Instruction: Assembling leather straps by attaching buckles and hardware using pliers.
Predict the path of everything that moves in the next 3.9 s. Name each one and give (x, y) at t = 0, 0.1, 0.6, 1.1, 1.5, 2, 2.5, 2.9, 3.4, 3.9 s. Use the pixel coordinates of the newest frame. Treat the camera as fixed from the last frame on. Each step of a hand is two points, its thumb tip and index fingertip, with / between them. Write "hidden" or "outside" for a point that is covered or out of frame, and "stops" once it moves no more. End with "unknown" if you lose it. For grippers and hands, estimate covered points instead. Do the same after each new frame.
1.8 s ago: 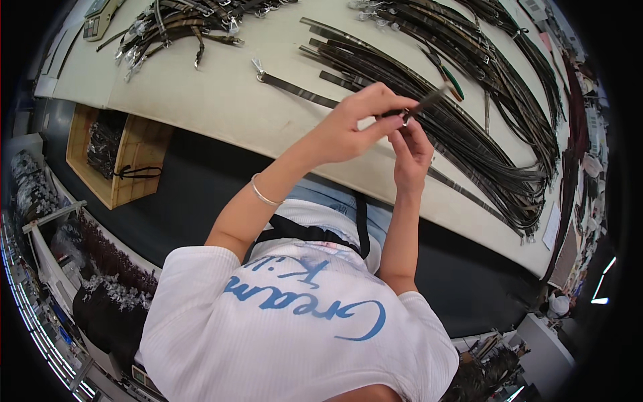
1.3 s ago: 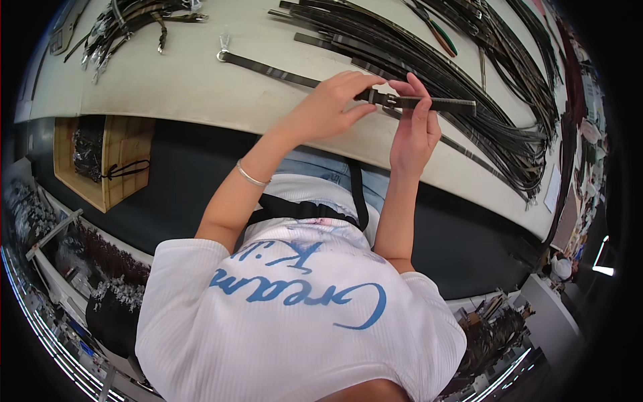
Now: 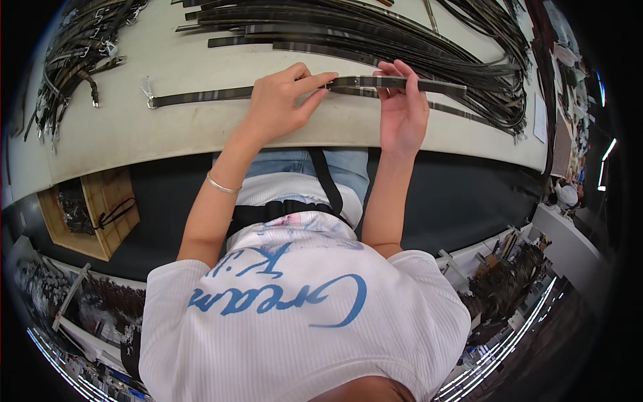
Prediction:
left hand: (320, 92)/(336, 76) (323, 92)/(338, 75) (293, 72)/(303, 42) (320, 91)/(325, 65) (339, 94)/(341, 78) (340, 95)/(344, 78) (340, 95)/(345, 75) (344, 95)/(348, 74) stops
right hand: (420, 80)/(401, 63) (412, 81)/(391, 68) (410, 75)/(378, 68) (410, 72)/(377, 68) (413, 79)/(378, 73) (381, 79)/(364, 75) (399, 81)/(376, 74) (426, 90)/(405, 79) (430, 95)/(412, 84) (435, 98)/(415, 86)

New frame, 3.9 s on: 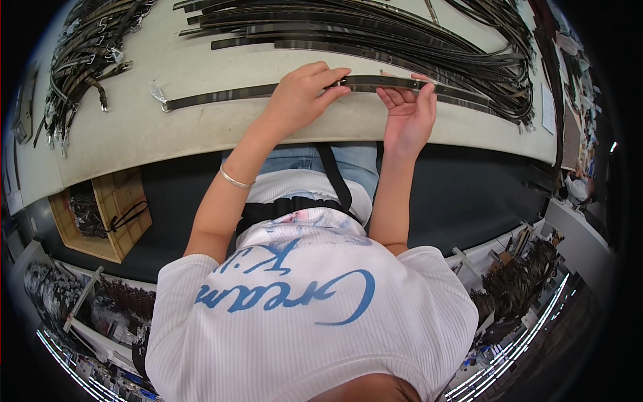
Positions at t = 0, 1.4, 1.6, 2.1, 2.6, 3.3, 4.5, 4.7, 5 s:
dark leather strap with metal buckle: (342, 81) (331, 72) (357, 71) (361, 67) (351, 70) (330, 79) (341, 74) (332, 77) (311, 68)
left hand: (345, 92)/(349, 70) (325, 86)/(316, 72) (294, 90)/(288, 78) (208, 100)/(208, 95) (331, 90)/(325, 67) (332, 93)/(316, 89) (343, 85)/(328, 81) (332, 89)/(330, 84) (333, 83)/(332, 75)
right hand: (435, 86)/(414, 75) (348, 67)/(345, 74) (373, 65)/(370, 74) (375, 61)/(375, 70) (359, 64)/(358, 73) (344, 74)/(344, 80) (355, 66)/(352, 71) (325, 65)/(323, 33) (280, 64)/(274, 54)

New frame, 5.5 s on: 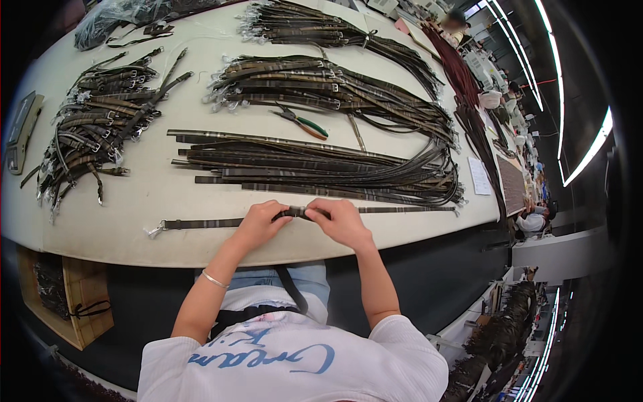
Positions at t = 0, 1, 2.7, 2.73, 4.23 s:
dark leather strap with metal buckle: (297, 212) (298, 213) (283, 206) (282, 206) (288, 197)
left hand: (289, 219)/(287, 210) (292, 222)/(293, 210) (276, 210)/(275, 200) (276, 210)/(275, 199) (281, 206)/(273, 208)
right hand: (310, 212)/(311, 212) (303, 209)/(306, 212) (291, 216)/(289, 198) (291, 216)/(289, 197) (294, 205)/(295, 189)

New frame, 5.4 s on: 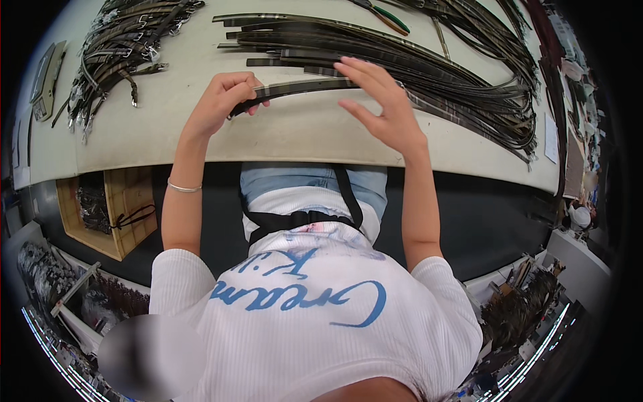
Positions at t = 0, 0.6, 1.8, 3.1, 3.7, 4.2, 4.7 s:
dark leather strap with metal buckle: (337, 84) (375, 87) (395, 102) (326, 96) (354, 95) (360, 104) (343, 130)
green-handled pliers: (383, 15) (383, 15) (374, 21) (375, 104) (346, 100) (346, 105) (331, 126)
left hand: (253, 91)/(249, 103) (275, 110)/(271, 100) (272, 125)/(271, 109) (296, 113)/(287, 98) (293, 116)/(289, 99) (302, 117)/(302, 97) (295, 133)/(295, 118)
right hand: (347, 99)/(341, 69) (383, 58)/(386, 48) (370, 30)/(378, 30) (373, 135)/(383, 127) (362, 124)/(372, 118) (359, 129)/(371, 124) (342, 147)/(354, 135)

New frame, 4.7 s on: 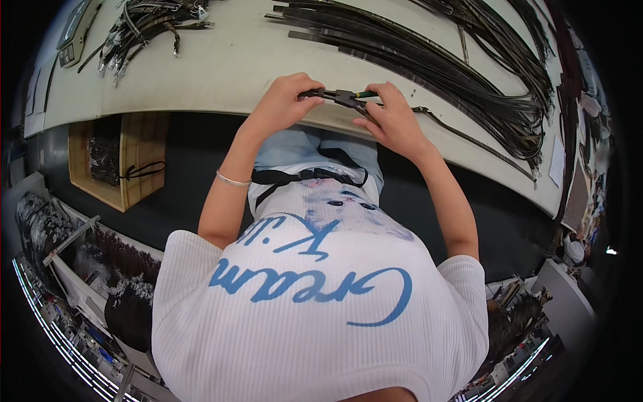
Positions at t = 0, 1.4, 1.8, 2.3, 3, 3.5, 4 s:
dark leather strap with metal buckle: (364, 106) (367, 103) (366, 101) (354, 95) (363, 93) (361, 97) (385, 103)
green-handled pliers: (354, 100) (357, 99) (354, 99) (355, 96) (357, 89) (353, 96) (376, 97)
left hand: (321, 101)/(323, 89) (326, 102)/(321, 89) (320, 102)/(315, 91) (320, 97)/(315, 87) (321, 95)/(315, 87) (320, 104)/(314, 95) (317, 103)/(311, 95)
right hand: (360, 121)/(372, 112) (363, 108)/(376, 95) (351, 104)/(374, 92) (354, 99)/(373, 90) (354, 94)/(371, 81) (355, 100)/(372, 89) (374, 106)/(392, 94)

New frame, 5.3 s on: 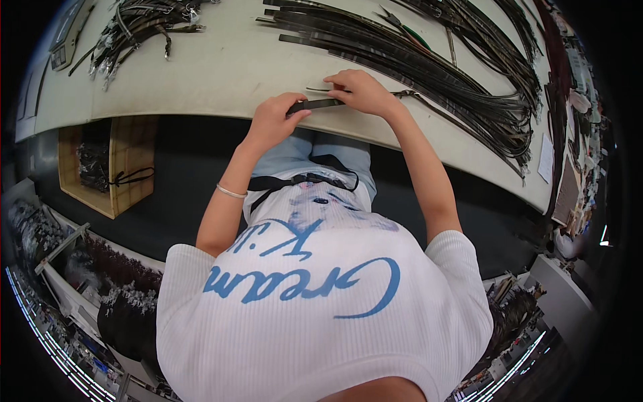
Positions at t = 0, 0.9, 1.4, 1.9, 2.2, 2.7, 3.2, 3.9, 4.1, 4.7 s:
dark leather strap with metal buckle: (337, 102) (403, 102) (405, 103) (413, 103) (423, 114) (415, 115) (411, 106) (407, 113) (409, 109) (419, 92)
left hand: (307, 113)/(302, 99) (328, 105)/(323, 91) (337, 106)/(333, 93) (346, 99)/(343, 87) (329, 98)/(326, 86) (330, 99)/(331, 87) (317, 88)/(318, 80) (315, 82)/(316, 76) (313, 81)/(315, 74) (304, 72)/(306, 63)
right hand: (328, 94)/(328, 84) (346, 93)/(351, 94) (351, 95)/(356, 97) (357, 97)/(362, 93) (375, 107)/(368, 88) (358, 111)/(356, 87) (352, 119)/(355, 89) (319, 99)/(325, 88) (319, 97)/(324, 89) (342, 84)/(345, 74)

